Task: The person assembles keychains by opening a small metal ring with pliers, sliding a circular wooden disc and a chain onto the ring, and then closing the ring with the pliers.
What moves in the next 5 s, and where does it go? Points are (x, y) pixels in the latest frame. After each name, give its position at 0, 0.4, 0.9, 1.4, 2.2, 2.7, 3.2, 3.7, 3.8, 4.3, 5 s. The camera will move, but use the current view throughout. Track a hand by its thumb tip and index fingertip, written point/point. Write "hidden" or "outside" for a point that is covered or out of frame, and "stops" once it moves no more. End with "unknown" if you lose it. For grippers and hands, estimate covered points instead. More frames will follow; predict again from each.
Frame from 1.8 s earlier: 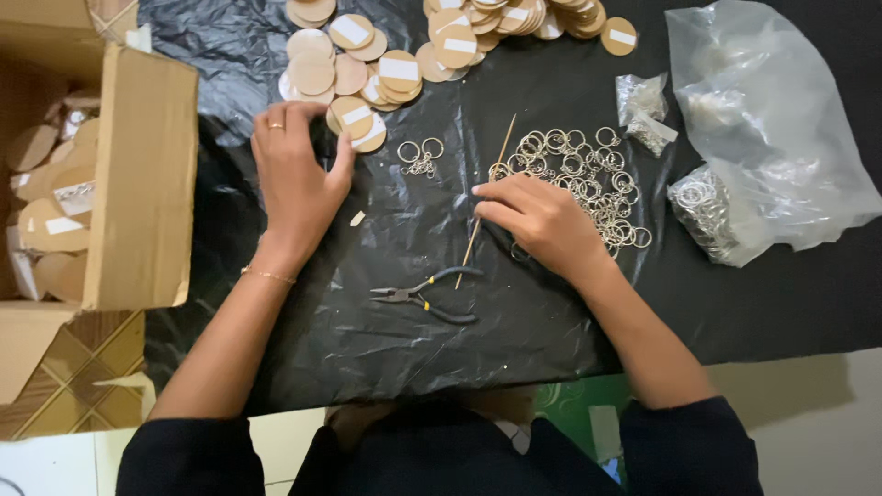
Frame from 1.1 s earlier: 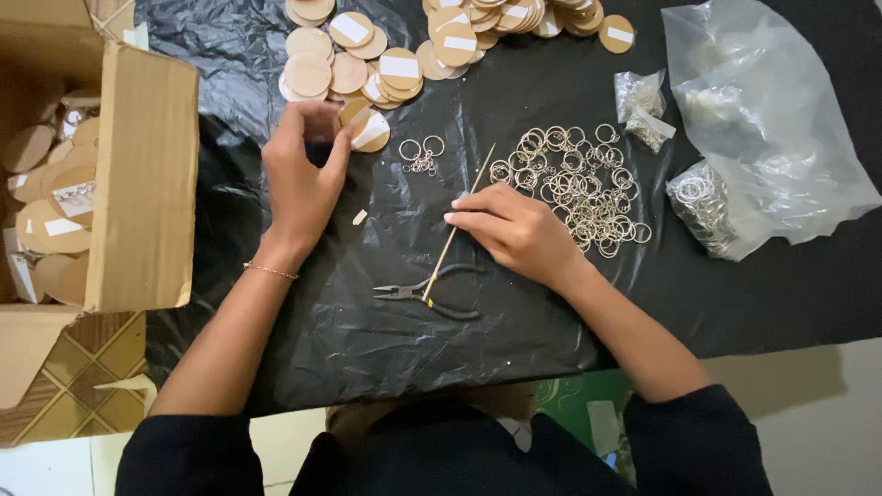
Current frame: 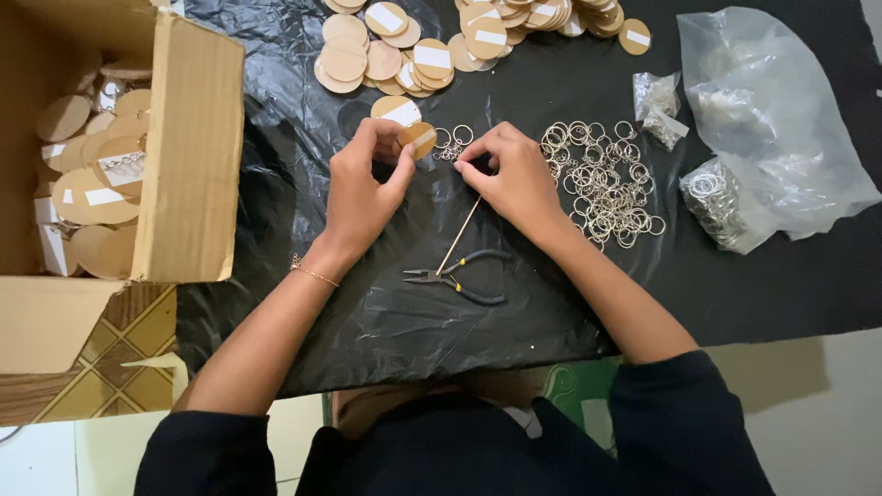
wooden disc with white label: (416, 139) (418, 140) (419, 140) (420, 142) (435, 170) (446, 179) (446, 179) (432, 183) (433, 176) (446, 181) (453, 191)
metal key ring with chain: (460, 138) (460, 138) (460, 138) (460, 138) (474, 167) (478, 163) (477, 160) stops
small metal jump ring: hidden hidden hidden hidden (487, 156) (486, 159) (484, 162) (479, 163) (478, 168) (471, 194) (474, 198)
left hand: (409, 147)/(403, 133) (411, 148)/(405, 132) (412, 145)/(408, 131) (413, 147)/(407, 130) (436, 158)/(447, 142) (478, 161)/(476, 158) (470, 157)/(474, 154) (438, 201)/(428, 164) (443, 183)/(426, 152) (465, 188)/(465, 172) (466, 187)/(473, 186)
right hand: (460, 169)/(464, 161) (454, 169)/(467, 158) (460, 166)/(464, 159) (475, 161)/(465, 153) (490, 155)/(489, 142) (492, 159)/(491, 149) (488, 164)/(492, 153) (486, 166)/(481, 155) (482, 172)/(479, 153) (478, 194)/(488, 179) (479, 197)/(498, 182)

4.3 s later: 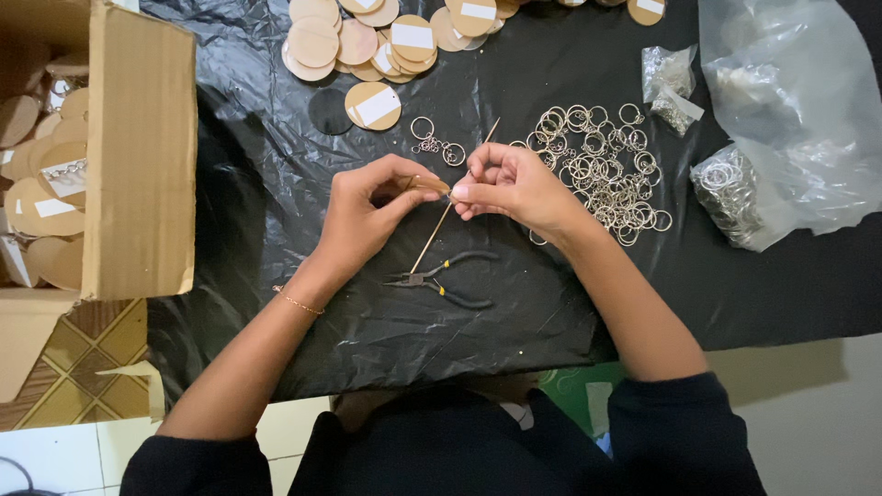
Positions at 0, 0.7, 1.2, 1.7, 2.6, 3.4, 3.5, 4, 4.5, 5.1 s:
wooden disc with white label: (418, 185) (424, 197) (426, 200) (424, 196) (424, 179) (426, 184) stops
left hand: (439, 191)/(439, 174) (440, 191)/(446, 190) (437, 191)/(446, 202) (438, 189)/(449, 184) (433, 183)/(435, 164) (436, 190)/(439, 166) (437, 188)/(440, 165) (441, 192)/(443, 165) (443, 198)/(447, 165) (443, 197)/(444, 154)
right hand: (457, 194)/(469, 177) (458, 199)/(480, 181) (456, 201)/(489, 184) (459, 192)/(471, 183) (452, 192)/(450, 171) (452, 207)/(449, 182) (452, 205)/(449, 182) (454, 209)/(450, 187) stops

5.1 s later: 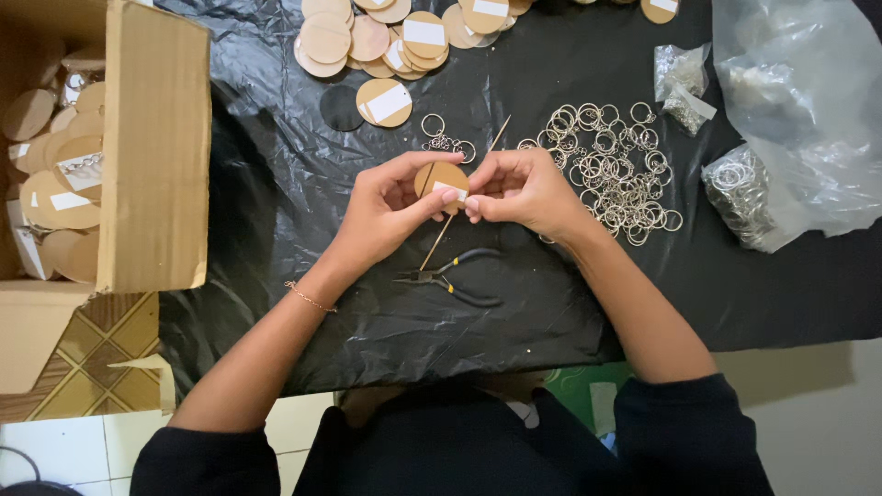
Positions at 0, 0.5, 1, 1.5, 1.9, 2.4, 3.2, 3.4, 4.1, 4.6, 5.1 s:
small metal jump ring: (464, 197) (467, 200) (469, 198) (470, 201) (470, 203) (458, 178) (458, 180) (458, 181) (456, 183) stops
left hand: (456, 194)/(458, 151) (457, 196)/(461, 155) (456, 198)/(463, 168) (464, 202)/(468, 164) (459, 198)/(464, 163) (445, 178)/(434, 162) (447, 182)/(439, 166) (447, 183)/(441, 167) (447, 183)/(439, 165) (448, 182)/(443, 170) (448, 187)/(441, 172)
right hand: (467, 210)/(465, 189) (468, 210)/(465, 194) (472, 211)/(472, 191) (474, 215)/(473, 196) (472, 218)/(474, 197) (461, 187)/(465, 174) stops

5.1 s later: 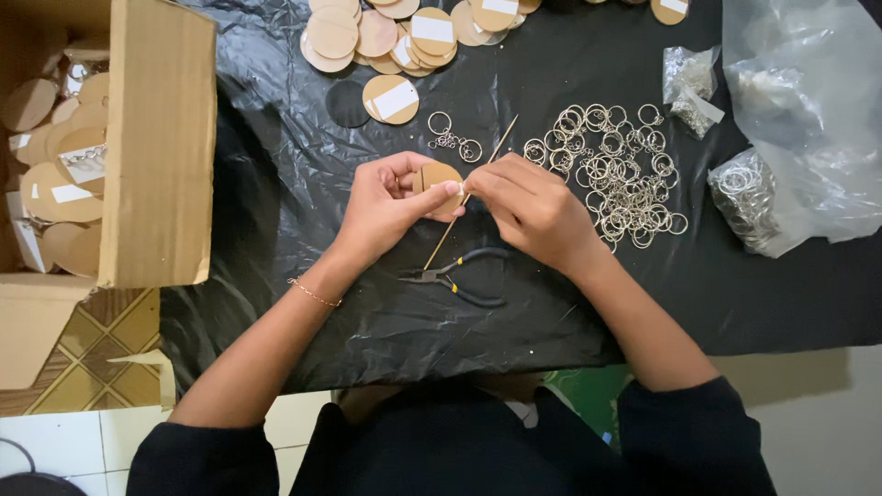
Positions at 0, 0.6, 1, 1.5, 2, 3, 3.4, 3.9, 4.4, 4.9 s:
wooden disc with white label: (438, 186) (441, 188) (441, 185) (440, 183) (441, 183) (433, 176) (440, 177) (459, 198) (458, 206) (462, 190)
left hand: (456, 187)/(450, 172) (456, 188)/(452, 167) (461, 185)/(457, 163) (460, 182)/(460, 162) (457, 181)/(459, 162) (448, 171)/(446, 155) (462, 183)/(459, 162) (454, 177)/(463, 165) (461, 191)/(461, 187) (455, 190)/(452, 195)
right hand: (475, 182)/(465, 186) (471, 186)/(471, 180) (466, 184)/(474, 165) (472, 180)/(474, 178) (474, 173)/(474, 181) (470, 179)/(463, 179) (470, 181)/(470, 167) (473, 177)/(475, 171) (471, 187)/(472, 182) (575, 126)/(580, 115)

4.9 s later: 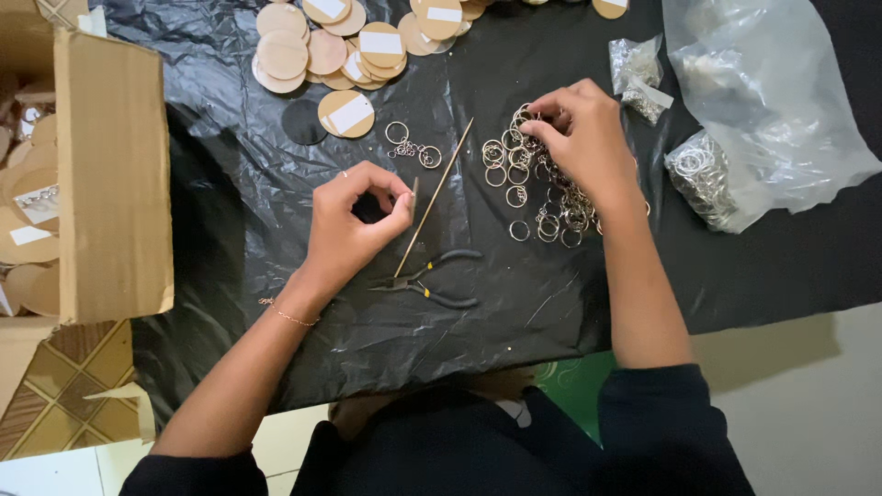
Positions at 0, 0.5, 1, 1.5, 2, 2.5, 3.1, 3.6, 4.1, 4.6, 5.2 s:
wooden disc with white label: (415, 197) (418, 193) (419, 197) (420, 199) (417, 197) (405, 188) (400, 178) (402, 175) (406, 178) stops
black-handled pliers: (420, 281) (420, 281) (420, 281) (420, 281) (420, 281) (421, 284) (482, 223) (463, 165) (462, 170) (462, 172) (463, 177)
metal key ring with chain: (529, 118) (515, 114) (442, 181) (439, 178) (438, 173) (405, 197) (400, 190) hidden hidden hidden hidden
small metal jump ring: (412, 194) (416, 190) (420, 196) (421, 198) (418, 193) (407, 181) (401, 182) (406, 173) (410, 175) (410, 176) (410, 183)
left hand: (408, 198)/(405, 203) (412, 192)/(408, 200) (420, 201)/(415, 199) (421, 205)/(417, 203) (417, 198)/(412, 198) (403, 185)/(401, 185) (397, 184)/(394, 183) (398, 178)/(395, 181) (406, 178)/(401, 176) stops
right hand: (524, 125)/(528, 114) (524, 105)/(526, 106) (455, 165)/(452, 159) (455, 164)/(452, 159) (453, 161)/(455, 156) (451, 311)/(456, 284) (493, 235)/(470, 258) (478, 192)/(472, 192) (479, 190)/(473, 191) (479, 191)/(473, 192) (477, 190)/(482, 189)

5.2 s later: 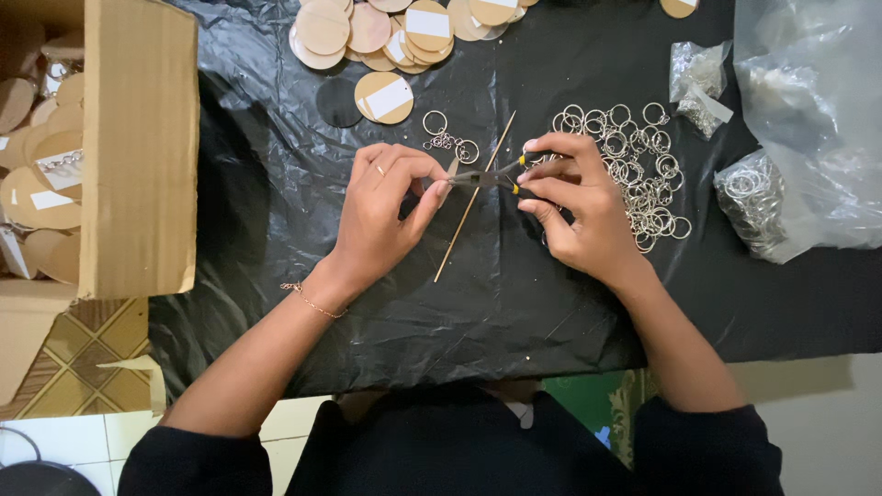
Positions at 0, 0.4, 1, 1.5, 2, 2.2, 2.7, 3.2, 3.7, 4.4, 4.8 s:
wooden disc with white label: (451, 175) (449, 178) (398, 161) outside hidden hidden hidden hidden hidden hidden hidden
black-handled pliers: (504, 178) (503, 178) (499, 193) (484, 208) (474, 220) (473, 217) (464, 256) (494, 261) stops
small metal jump ring: (451, 180) (449, 179) (396, 151) hidden hidden hidden hidden hidden hidden hidden hidden
left hand: (446, 177)/(444, 175) (445, 178)/(443, 178) (387, 152)/(384, 151) outside (15, 226)/(30, 240) (31, 233)/(36, 239) (85, 180)/(74, 184) (425, 183)/(419, 175) (422, 150)/(417, 143) (435, 134)/(417, 140) (437, 142)/(420, 138)
right hand: (520, 194)/(525, 193) (516, 196)/(518, 196) (522, 216)/(517, 218) (514, 230)/(505, 237) (503, 239)/(499, 248) (504, 237)/(499, 246) (484, 277)/(493, 275) (515, 281)/(518, 282) stops

